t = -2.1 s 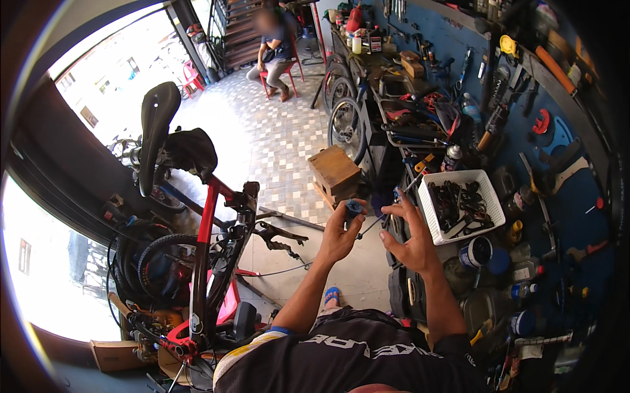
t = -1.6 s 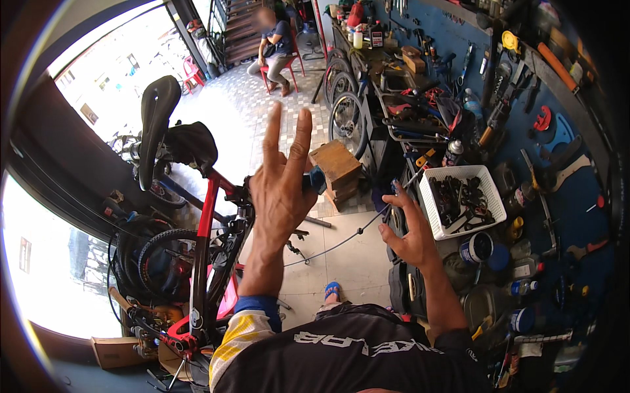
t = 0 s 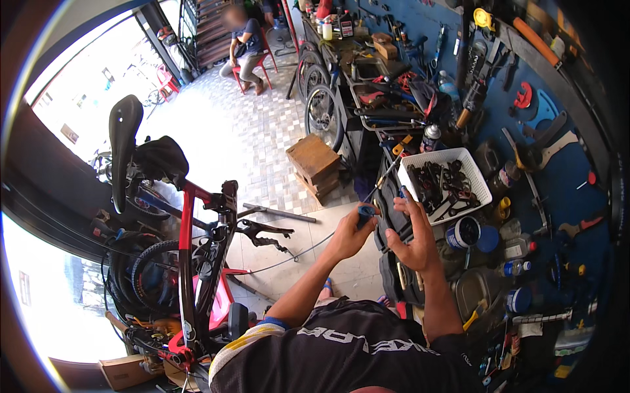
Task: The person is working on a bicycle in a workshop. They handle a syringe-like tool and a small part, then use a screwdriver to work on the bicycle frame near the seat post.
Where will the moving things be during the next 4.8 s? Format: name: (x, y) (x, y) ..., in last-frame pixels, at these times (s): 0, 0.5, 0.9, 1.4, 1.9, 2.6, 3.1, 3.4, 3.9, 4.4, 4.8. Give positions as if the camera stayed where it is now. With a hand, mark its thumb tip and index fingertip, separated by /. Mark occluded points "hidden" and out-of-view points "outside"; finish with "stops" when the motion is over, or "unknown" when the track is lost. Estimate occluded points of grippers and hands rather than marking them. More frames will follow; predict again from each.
small blue cylindrical bike part: (365, 213) (356, 196) (367, 200) (368, 202) (364, 201) (351, 192) (357, 197) (355, 198) (351, 197) (355, 198) (334, 194)
left hand: (376, 221)/(375, 212) (363, 202)/(364, 192) (371, 206)/(371, 195) (364, 211)/(367, 193) (358, 209)/(363, 193) (352, 202)/(357, 184) (359, 213)/(355, 195) (352, 211)/(356, 201) (346, 207)/(349, 198) (350, 208)/(350, 196) (333, 202)/(328, 190)
right hand: (391, 233)/(405, 190) (389, 223)/(390, 186) (390, 226)/(384, 198) (387, 225)/(376, 201) (383, 222)/(371, 203) (383, 217)/(369, 201) (378, 230)/(366, 191) (370, 232)/(358, 192) (384, 218)/(360, 199) (378, 221)/(362, 189) (359, 226)/(347, 198)

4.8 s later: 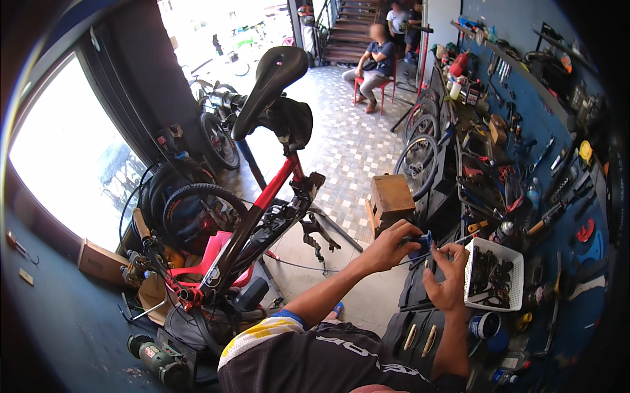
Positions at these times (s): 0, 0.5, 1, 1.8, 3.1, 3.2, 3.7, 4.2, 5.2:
small blue cylindrical bike part: (421, 240) (419, 241) (404, 237) (436, 261) (433, 284) (432, 280) (430, 270) (425, 256) (376, 233)
left hand: (418, 246)/(418, 234) (414, 248)/(411, 236) (407, 244)/(405, 229) (433, 262)/(436, 256) (428, 292)/(431, 283) (427, 288)/(430, 280) (425, 278)/(431, 268) (425, 266)/(429, 251) (378, 241)/(377, 227)
right hand: (428, 275)/(432, 248) (429, 259)/(429, 239) (429, 262)/(427, 231) (438, 294)/(445, 265) (482, 336)/(491, 331) (487, 331)/(491, 331) (493, 334)/(501, 321) (443, 291)/(444, 265) (393, 264)/(389, 236)

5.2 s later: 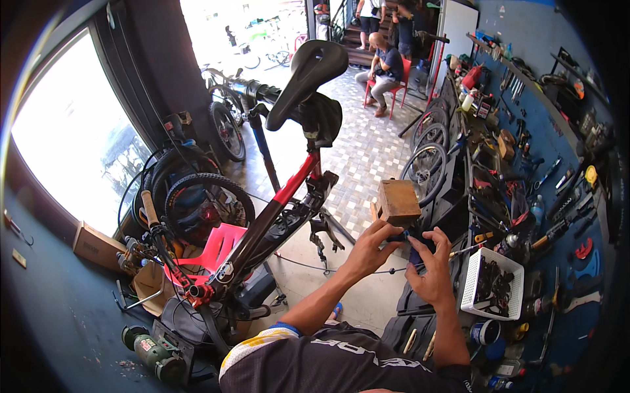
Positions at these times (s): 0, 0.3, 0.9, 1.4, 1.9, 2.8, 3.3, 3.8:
small blue cylindrical bike part: (398, 237) (397, 237) (395, 231) (395, 230) (394, 230) (407, 246) (436, 275) (435, 270)
left hand: (399, 244)/(399, 231) (397, 244)/(396, 232) (391, 240)/(391, 226) (394, 238)/(392, 224) (393, 239)/(393, 226) (406, 252)/(405, 246) (433, 278)/(434, 272) (431, 276)/(432, 267)
right hand: (412, 268)/(412, 240) (412, 267)/(412, 241) (405, 265)/(407, 234) (400, 269)/(405, 234) (403, 269)/(407, 234) (510, 325)/(523, 316) (476, 352)/(491, 334) (475, 351)/(486, 337)

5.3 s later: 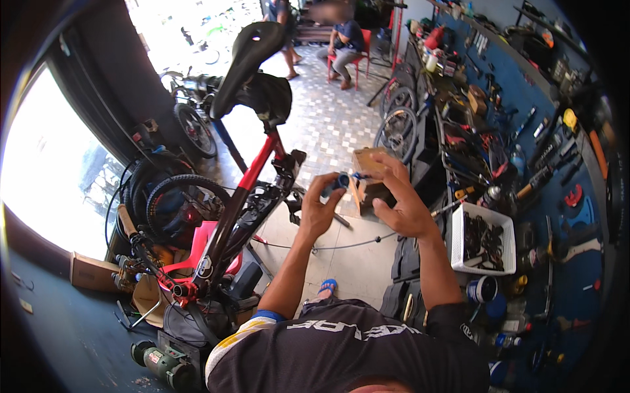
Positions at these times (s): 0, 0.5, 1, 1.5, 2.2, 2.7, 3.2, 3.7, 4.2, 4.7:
small blue cylindrical bike part: (338, 183) (347, 188) (350, 188) (350, 191) (361, 194) (357, 189) (377, 201) (428, 216) (438, 234) (427, 227)
left hand: (343, 192)/(338, 178) (352, 196)/(347, 181) (353, 197)/(350, 181) (355, 200)/(352, 184) (363, 204)/(363, 188) (363, 200)/(360, 186) (379, 206)/(381, 196) (425, 224)/(428, 219) (435, 240)/(438, 234) (424, 233)/(427, 226)
right hand: (381, 205)/(365, 177) (377, 211)/(364, 185) (375, 212)/(364, 186) (392, 207)/(374, 195) (382, 223)/(370, 194) (395, 221)/(376, 200) (399, 234)/(399, 197) (444, 298)/(451, 281) (446, 311)/(451, 313) (448, 307)/(459, 302)

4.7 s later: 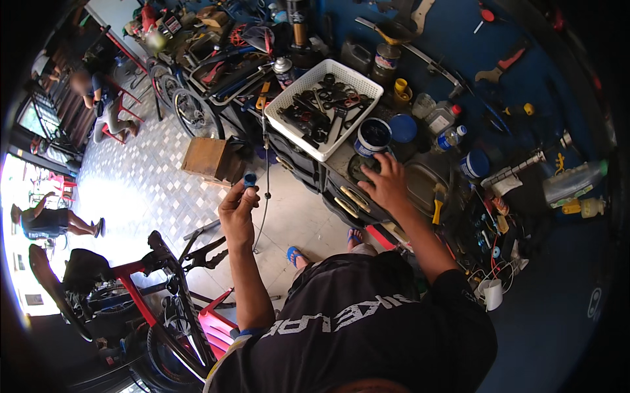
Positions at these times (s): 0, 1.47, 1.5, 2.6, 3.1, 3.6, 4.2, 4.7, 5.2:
small blue cylindrical bike part: (249, 182) (167, 229) (166, 227) (159, 279) (160, 288) (160, 297) (162, 302) (165, 305) (165, 296)
dark olive rag: (87, 267) (87, 267) (87, 267) (93, 275) (92, 275) (99, 263) (99, 268) (100, 270) (97, 275)
left hand: (251, 190)/(249, 179) (166, 229)/(170, 223) (163, 226)/(167, 221) (160, 275)/(159, 278) (160, 285)/(161, 288) (161, 295)/(161, 297) (162, 299)/(163, 302) (163, 302)/(164, 304) (165, 294)/(166, 297)
right hand: (362, 183)/(366, 168) (198, 160)/(189, 150) (193, 161)/(184, 152) (102, 264)/(94, 263) (115, 277)/(115, 269) (117, 263)/(118, 256) (112, 274)/(123, 269) (125, 272)/(124, 267) (127, 283)/(123, 278)

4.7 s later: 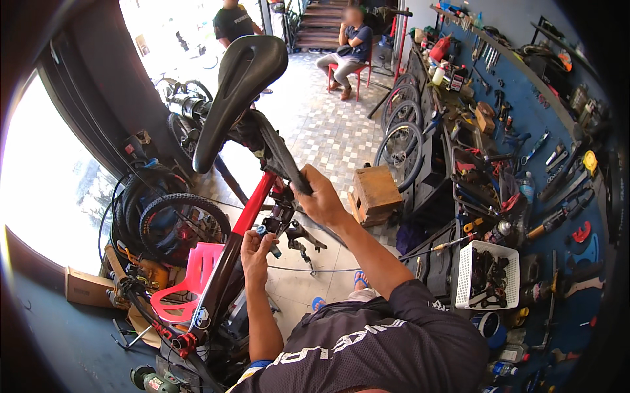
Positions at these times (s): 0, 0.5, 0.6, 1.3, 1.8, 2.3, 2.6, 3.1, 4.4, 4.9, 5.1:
small blue cylindrical bike part: (265, 236) (273, 232) (274, 232) (275, 230) (274, 234) (272, 240) (273, 240) (300, 240) (342, 212) (407, 250) (434, 283)
left hand: (269, 233)/(264, 234) (277, 232)/(272, 233) (277, 231)/(273, 233) (279, 230)/(274, 233) (277, 234)/(272, 235) (274, 239)/(270, 240) (276, 239)/(273, 240) (303, 239)/(299, 239) (347, 213)/(341, 212) (408, 255)/(405, 249) (432, 290)/(433, 282)
right hand: (293, 187)/(298, 183) (286, 195)/(288, 188) (285, 195)/(293, 188) (281, 187)/(289, 182) (284, 194)/(280, 184) (263, 202)/(278, 190) (276, 189)/(289, 188) (300, 188)/(304, 178) (300, 189)/(309, 194) (442, 299)/(444, 297) (478, 349)/(481, 349)

